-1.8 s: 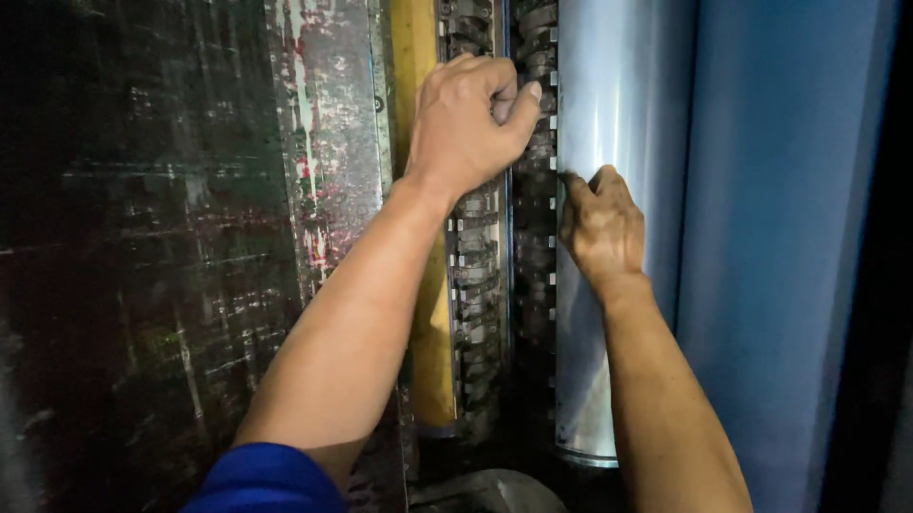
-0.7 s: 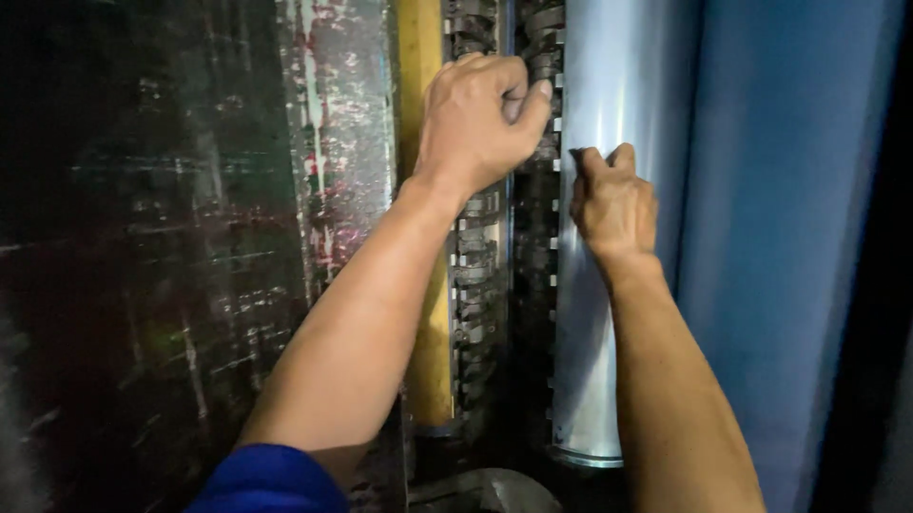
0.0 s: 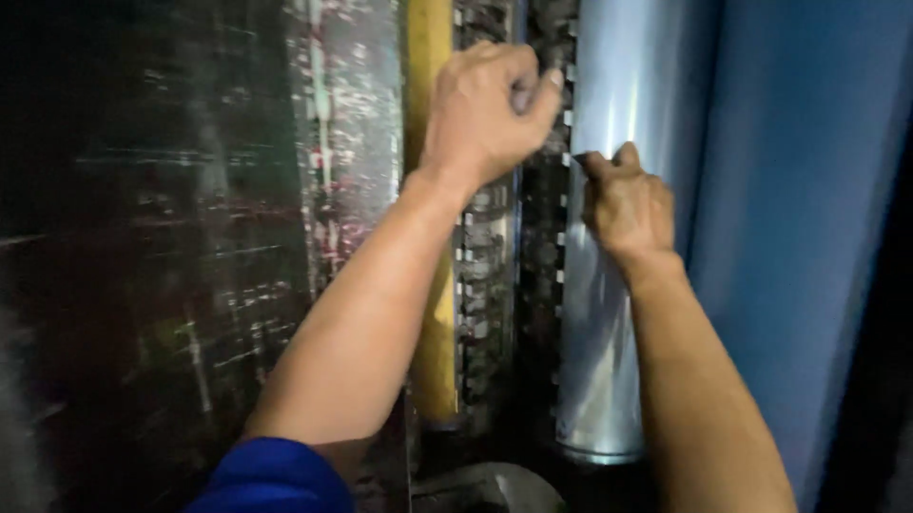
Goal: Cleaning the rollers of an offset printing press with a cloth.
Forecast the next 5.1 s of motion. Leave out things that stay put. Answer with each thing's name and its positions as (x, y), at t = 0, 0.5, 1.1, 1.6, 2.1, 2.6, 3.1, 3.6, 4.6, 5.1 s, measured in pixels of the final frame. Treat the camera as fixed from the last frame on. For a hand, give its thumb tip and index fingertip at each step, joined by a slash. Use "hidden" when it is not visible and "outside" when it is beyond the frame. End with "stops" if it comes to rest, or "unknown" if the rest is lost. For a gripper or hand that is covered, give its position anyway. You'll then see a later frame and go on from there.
small dark cleaning cloth: (582, 158) (567, 174) (568, 181) (574, 185) (571, 191) (575, 200) (591, 197) (576, 164) (569, 104) (574, 79)
left hand: (553, 78)/(513, 105) (551, 74)/(517, 94) (546, 72)/(508, 101) (541, 75)/(505, 103) (547, 70)/(509, 99) (548, 70)/(510, 97) (545, 63)/(510, 89) (550, 63)/(516, 92) (545, 48)/(513, 84) (533, 45)/(503, 78)
right hand: (595, 184)/(587, 166) (576, 199)/(572, 174) (595, 206)/(575, 180) (593, 200)/(576, 184) (582, 219)/(573, 191) (588, 224)/(575, 201) (602, 216)/(592, 198) (600, 185)/(579, 165) (579, 121)/(569, 96) (588, 100)/(584, 77)

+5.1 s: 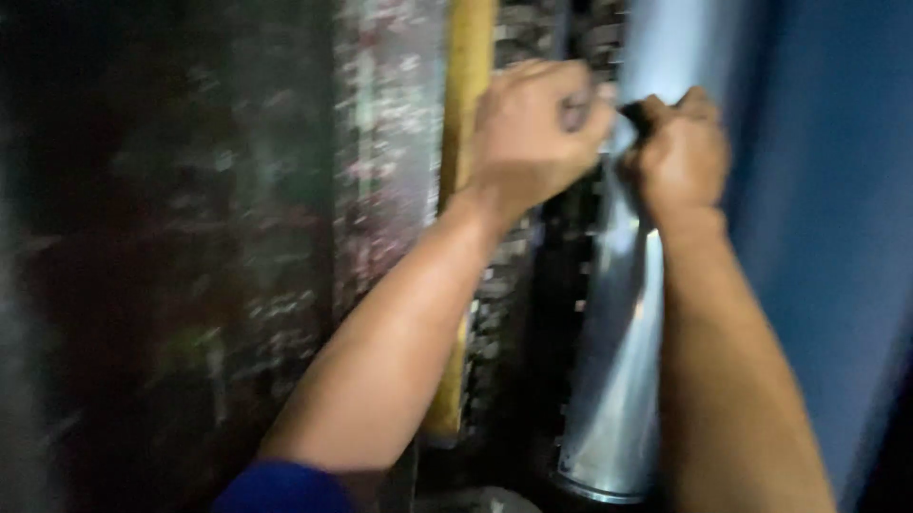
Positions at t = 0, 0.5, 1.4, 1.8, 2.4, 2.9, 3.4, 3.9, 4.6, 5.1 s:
small dark cleaning cloth: (633, 111) (641, 101) (647, 128) (621, 139) (617, 143) (620, 180) (612, 211) (601, 235) (602, 231) (597, 241)
right hand: (645, 135)/(644, 111) (648, 131)/(650, 101) (649, 158)/(652, 124) (637, 161)/(625, 142) (627, 179)/(621, 144) (632, 199)/(623, 181) (623, 246)/(615, 209) (615, 279)/(608, 238) (620, 267)/(610, 231) (616, 276)/(604, 242)

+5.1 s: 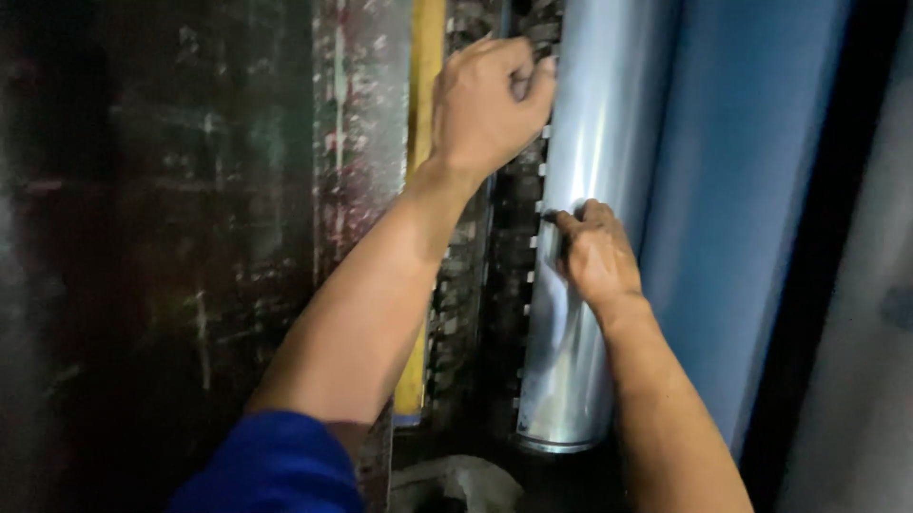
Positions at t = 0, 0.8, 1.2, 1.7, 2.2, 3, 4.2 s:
small dark cleaning cloth: (551, 217) (558, 230) (547, 233) (546, 231) (549, 230) (547, 239) (544, 255)
right hand: (570, 248)/(557, 217) (568, 254)/(556, 229) (568, 263)/(550, 233) (565, 265)/(554, 231) (565, 267)/(555, 231) (564, 280)/(549, 240) (567, 285)/(545, 257)

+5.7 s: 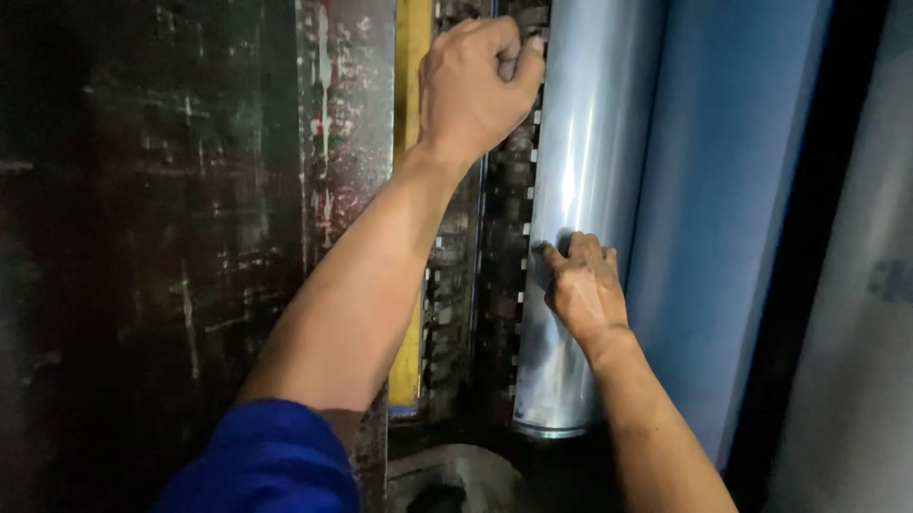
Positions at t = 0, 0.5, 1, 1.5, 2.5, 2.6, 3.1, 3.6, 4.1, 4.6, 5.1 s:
small dark cleaning cloth: (541, 248) (539, 248) (540, 252) (537, 253) (535, 261) (537, 261) (560, 184) (557, 144) (554, 148) (544, 158) (543, 170)
left hand: (541, 40)/(506, 69) (541, 41)/(506, 70) (539, 39)/(504, 65) (539, 35)/(506, 63) (542, 34)/(508, 62) (542, 31)/(508, 59) (545, 31)/(508, 62) (540, 27)/(504, 60) (533, 20)/(501, 51) stops
right hand: (561, 279)/(545, 248) (561, 275)/(544, 248) (557, 290)/(540, 248) (553, 285)/(536, 250) (556, 297)/(538, 262) (561, 290)/(539, 262) (567, 227)/(563, 186) (579, 160)/(562, 143) (565, 186)/(554, 148) (563, 180)/(550, 160) (561, 196)/(543, 172)

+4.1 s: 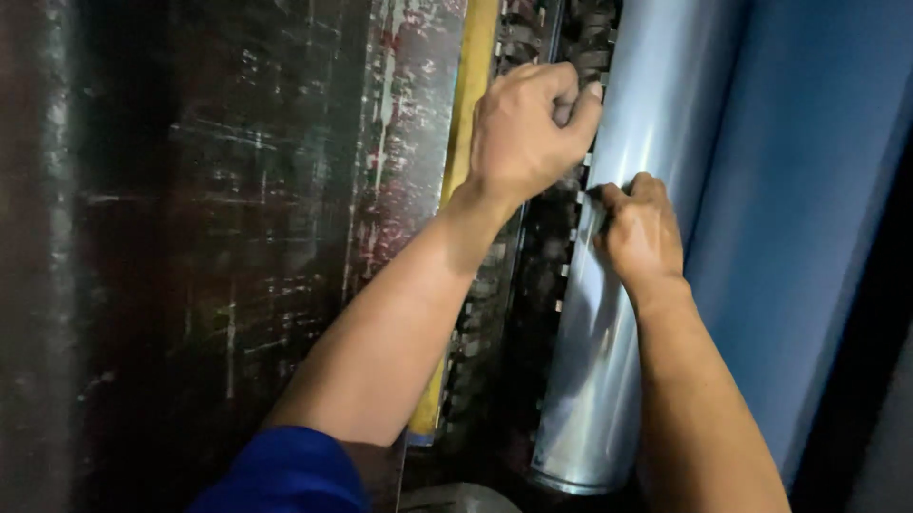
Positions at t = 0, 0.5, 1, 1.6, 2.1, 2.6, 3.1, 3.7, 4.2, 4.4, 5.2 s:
small dark cleaning cloth: (595, 192) (583, 201) (581, 213) (583, 224) (578, 236) (579, 236) (572, 267) (572, 267) (573, 268) (571, 272) (574, 290)
right hand: (604, 232)/(595, 192) (601, 225)/(589, 203) (599, 240)/(581, 214) (600, 250)/(586, 225) (591, 268)/(585, 240) (599, 267)/(586, 239) (585, 302)/(578, 270) (588, 292)/(576, 270) (596, 290)/(577, 266) (593, 302)/(578, 274) (582, 320)/(574, 289)

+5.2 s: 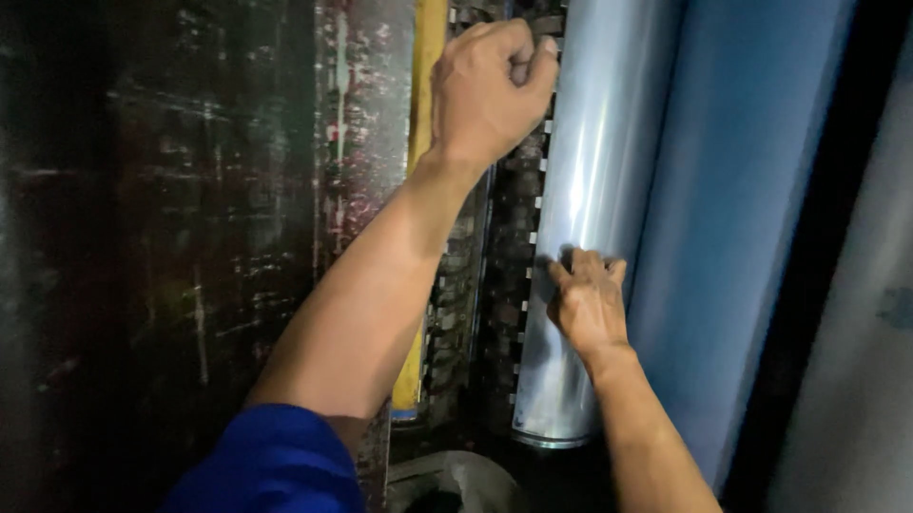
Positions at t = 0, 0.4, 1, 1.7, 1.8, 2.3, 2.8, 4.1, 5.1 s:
small dark cleaning cloth: (549, 264) (540, 287) (543, 303) (541, 303) (537, 304) (537, 306) (533, 308) (541, 322) (559, 393)
left hand: (550, 44)/(514, 77) (548, 51)/(513, 79) (549, 59)/(518, 85) (549, 51)/(518, 73) (549, 55)/(518, 79) (550, 52)/(519, 79) (548, 56)/(517, 84) (561, 51)/(531, 73) (566, 56)/(532, 69)
right hand: (558, 293)/(549, 263) (554, 319)/(542, 285) (561, 333)/(547, 301) (555, 330)/(543, 300) (552, 337)/(538, 304) (551, 332)/(537, 307) (542, 333)/(531, 305) (546, 347)/(535, 324) (551, 376)/(558, 382)

